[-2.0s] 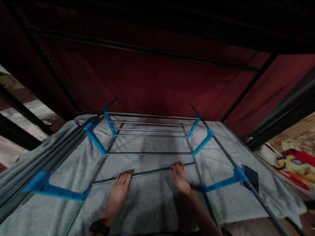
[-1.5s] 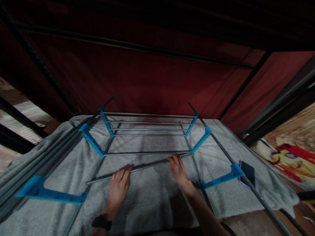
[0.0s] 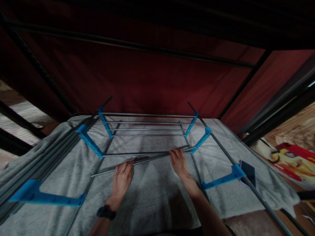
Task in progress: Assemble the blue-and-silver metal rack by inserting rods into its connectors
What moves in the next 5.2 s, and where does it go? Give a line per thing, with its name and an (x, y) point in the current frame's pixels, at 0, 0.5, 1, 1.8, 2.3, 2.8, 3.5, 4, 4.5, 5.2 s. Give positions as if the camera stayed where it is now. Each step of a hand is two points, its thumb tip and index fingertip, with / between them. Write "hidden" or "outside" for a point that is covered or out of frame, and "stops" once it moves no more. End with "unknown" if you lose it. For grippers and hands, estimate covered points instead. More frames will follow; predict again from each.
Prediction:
silver metal rod: (145, 161) (148, 158) (143, 157) (146, 154) stops
left hand: (129, 169)/(136, 163) (129, 167)/(136, 161) (112, 167)/(108, 160) (97, 155)/(94, 153) (102, 151)/(99, 150) (101, 151)/(97, 150) (99, 151)/(97, 149) (101, 152)/(97, 150) (103, 152)/(99, 149) (104, 152)/(101, 150)
right hand: (174, 157)/(167, 153) (165, 159)/(161, 155) (165, 156)/(161, 154) (166, 153)/(161, 151) (164, 154)/(161, 150) (158, 154)/(151, 150) (149, 153)/(142, 150) stops

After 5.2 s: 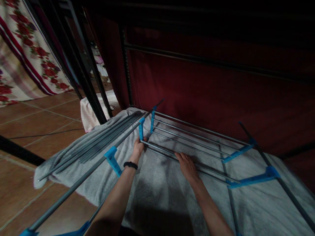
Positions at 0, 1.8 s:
right hand: (183, 161)/(175, 155) (166, 153)/(162, 150)

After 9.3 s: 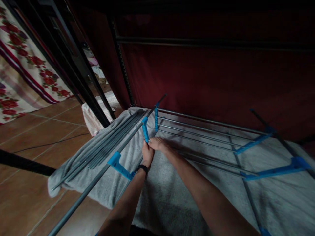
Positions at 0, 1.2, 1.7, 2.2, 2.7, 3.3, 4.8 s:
left hand: (151, 145)/(149, 142) (150, 143)/(148, 142) (150, 143)/(149, 140) (150, 154)/(147, 144) stops

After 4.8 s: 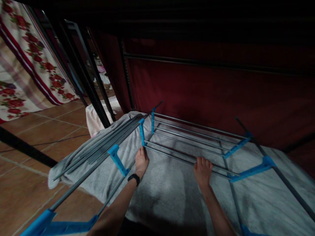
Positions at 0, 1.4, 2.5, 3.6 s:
left hand: (145, 155)/(144, 146) (144, 156)/(144, 146) (139, 191)/(144, 182) (58, 208)/(55, 200)

